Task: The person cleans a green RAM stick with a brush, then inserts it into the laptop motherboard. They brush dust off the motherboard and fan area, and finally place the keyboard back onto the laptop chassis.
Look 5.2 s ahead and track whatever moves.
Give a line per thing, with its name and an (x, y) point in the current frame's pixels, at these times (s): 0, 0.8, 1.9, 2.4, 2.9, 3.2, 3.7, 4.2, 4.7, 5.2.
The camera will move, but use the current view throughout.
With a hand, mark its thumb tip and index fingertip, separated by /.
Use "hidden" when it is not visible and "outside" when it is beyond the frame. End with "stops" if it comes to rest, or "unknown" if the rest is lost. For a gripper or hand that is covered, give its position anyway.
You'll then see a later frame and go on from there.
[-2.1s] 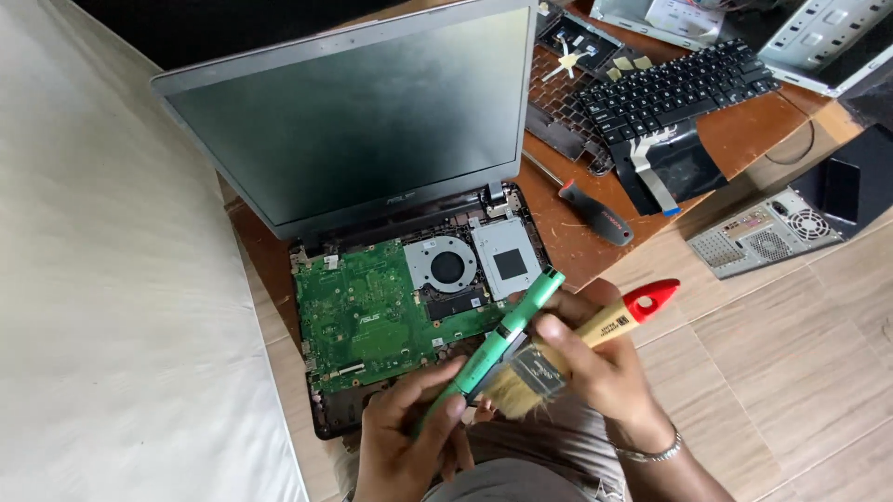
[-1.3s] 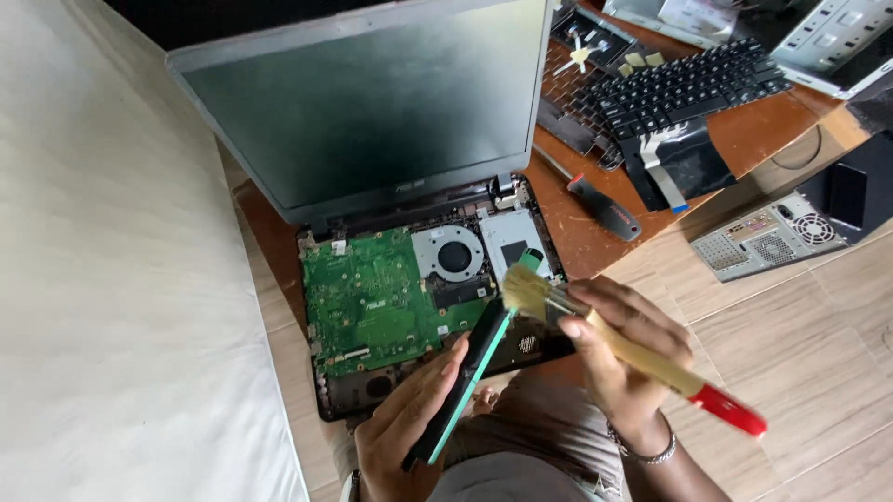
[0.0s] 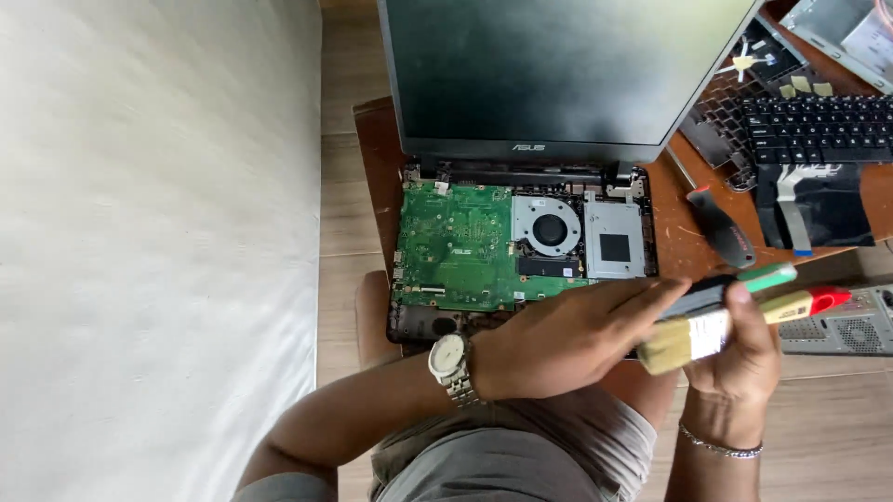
green and black battery pack: (705, 296) (580, 327) (581, 339) (590, 315) (580, 306) (542, 317) (525, 308) (510, 347) (592, 370) (534, 232)
wooden paintbrush with red tip: (739, 323) (799, 381) (709, 377) (639, 413) (551, 428) (710, 266) (690, 261) (686, 226) stops
left hand: (632, 343)/(682, 287) (523, 381)/(572, 262) (540, 404)/(575, 271) (531, 401)/(564, 265) (519, 393)/(554, 263) (505, 390)/(532, 262) (480, 387)/(502, 265) (450, 386)/(516, 310) (532, 403)/(554, 379) (464, 240)/(467, 198)
right hand: (732, 291)/(720, 277) (864, 382)/(761, 340) (690, 313)/(680, 304) (608, 415)/(646, 406) (554, 379)/(637, 356) (687, 245)/(697, 227) (716, 254)/(674, 226) (638, 347)/(632, 334) (644, 397)/(631, 353) (573, 263)/(566, 220)

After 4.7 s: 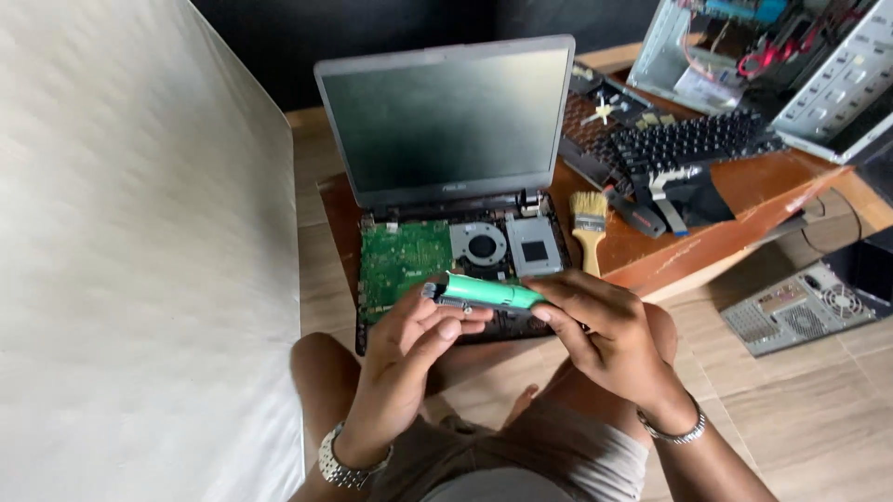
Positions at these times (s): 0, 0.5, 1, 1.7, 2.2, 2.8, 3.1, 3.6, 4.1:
green and black battery pack: (495, 296) (452, 221) (421, 191) (420, 187) (425, 189) (440, 198) (442, 201) (440, 205) (434, 203)
left hand: (450, 318)/(469, 306) (402, 237)/(403, 209) (392, 210)/(391, 206) (391, 211)/(393, 203) (390, 206)/(390, 202) (369, 168)/(368, 161) (364, 190)/(358, 180) (402, 223)/(406, 215) (397, 222)/(399, 224)
right hand: (539, 313)/(526, 285) (491, 247)/(477, 214) (467, 209)/(460, 195) (467, 205)/(460, 192) (501, 210)/(470, 195) (468, 200)/(465, 196) (466, 203)/(461, 198) (469, 206)/(461, 202) (464, 207)/(457, 205)

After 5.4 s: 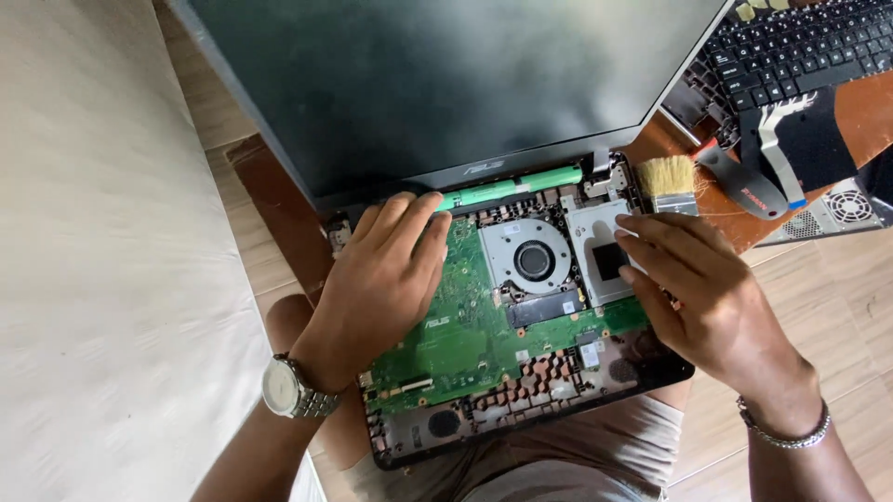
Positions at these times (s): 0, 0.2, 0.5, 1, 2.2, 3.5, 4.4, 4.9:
open ASUS laptop with exposed motherboard: (488, 202) (488, 202) (488, 202) (488, 202) (505, 197) (492, 319) (491, 322) (473, 262)
small red-handled screwdriver: hidden hidden hidden hidden hidden (435, 467) (364, 440) (298, 423)
left hand: (442, 240)/(443, 218) (453, 240)/(452, 205) (455, 249)/(457, 204) (454, 255)/(457, 210) (275, 387)/(287, 368) (401, 464)/(365, 432) (399, 471)/(381, 463) (320, 456)/(299, 449)
right hand: (625, 267)/(614, 238) (611, 253)/(596, 219) (592, 217)/(566, 185) (596, 200)/(569, 179) (559, 414)/(578, 402) (552, 404)/(576, 396) (552, 410)/(577, 403) (567, 384)/(594, 378)

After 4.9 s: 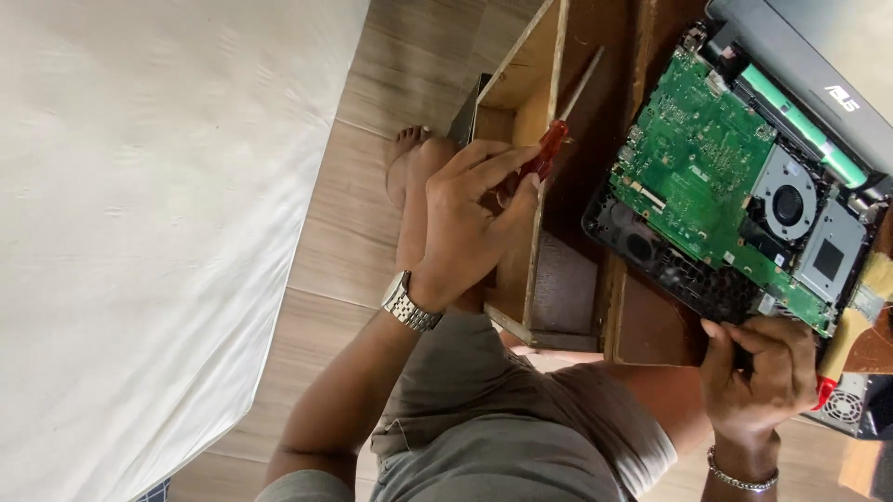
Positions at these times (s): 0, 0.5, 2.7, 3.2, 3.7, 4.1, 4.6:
open ASUS laptop with exposed motherboard: (774, 153) (767, 169) (850, 132) outside (683, 108) (659, 131) (827, 116)
small red-handled screwdriver: (561, 125) (568, 153) (490, 255) hidden hidden hidden hidden
left hand: (532, 174)/(536, 147) (541, 204)/(547, 178) (495, 285)/(494, 279) unknown
right hand: (713, 320)/(733, 335) (714, 333)/(728, 347) (741, 324)/(754, 337) (810, 363)/(787, 342) (822, 336)/(810, 337) (878, 357)/(872, 356) outside

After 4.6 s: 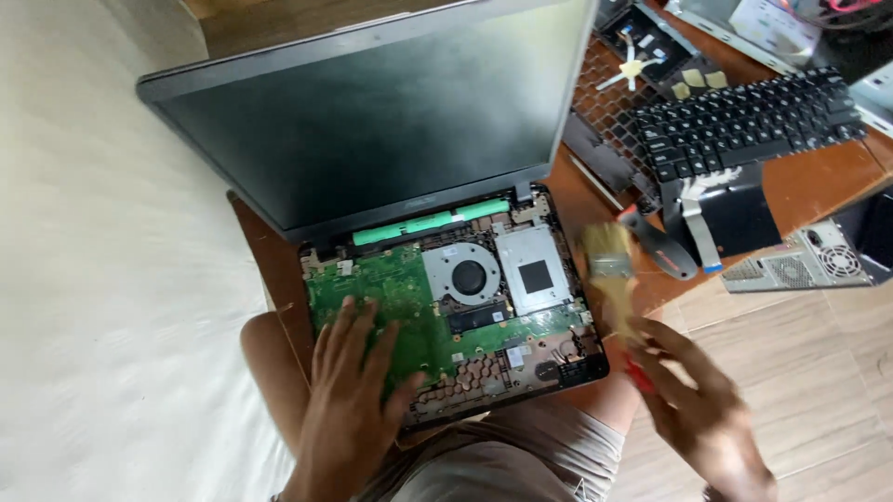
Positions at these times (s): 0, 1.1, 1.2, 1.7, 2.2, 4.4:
wooden paintbrush with red tip: (617, 296) (392, 240) (416, 232) (427, 234) (391, 264) (503, 284)
left hand: (421, 377)/(397, 323) (445, 390)/(380, 301) (445, 395)/(380, 299) (441, 390)/(382, 297) (437, 388)/(384, 299) (430, 388)/(378, 294)
right hand: (633, 374)/(629, 350) (358, 256)/(351, 236) (403, 239)/(391, 216) (436, 243)/(424, 248) (388, 266)/(361, 257) (470, 309)/(456, 293)

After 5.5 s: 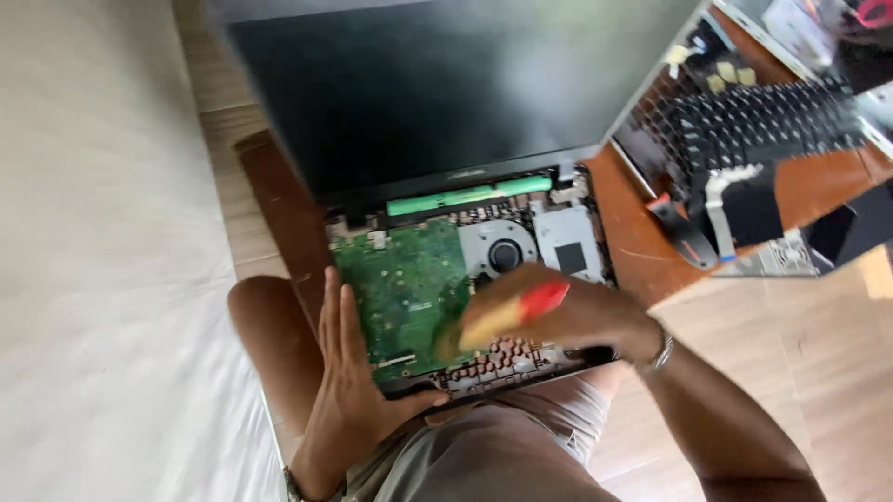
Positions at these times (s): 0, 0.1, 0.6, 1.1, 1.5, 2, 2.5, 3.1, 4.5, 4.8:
wooden paintbrush with red tip: (502, 317) (578, 227) (649, 245) (652, 273) (607, 341) (634, 330) (578, 369) (442, 411) (634, 270) (634, 270)
left hand: (451, 397)/(346, 285) (450, 395)/(354, 284) (443, 390)/(359, 277) (442, 390)/(362, 276) (448, 389)/(372, 275) (454, 389)/(376, 279) (401, 353)/(364, 294) (308, 360)/(326, 306) (553, 391)/(552, 330) (554, 378)/(559, 331)
right hand: (485, 332)/(460, 317) (543, 263)/(526, 246) (623, 273)/(615, 262) (629, 311)/(618, 274) (592, 355)/(583, 318) (632, 355)/(596, 339) (536, 367)/(522, 347) (424, 422)/(394, 394) (804, 175)/(794, 197) (755, 139)/(763, 158)

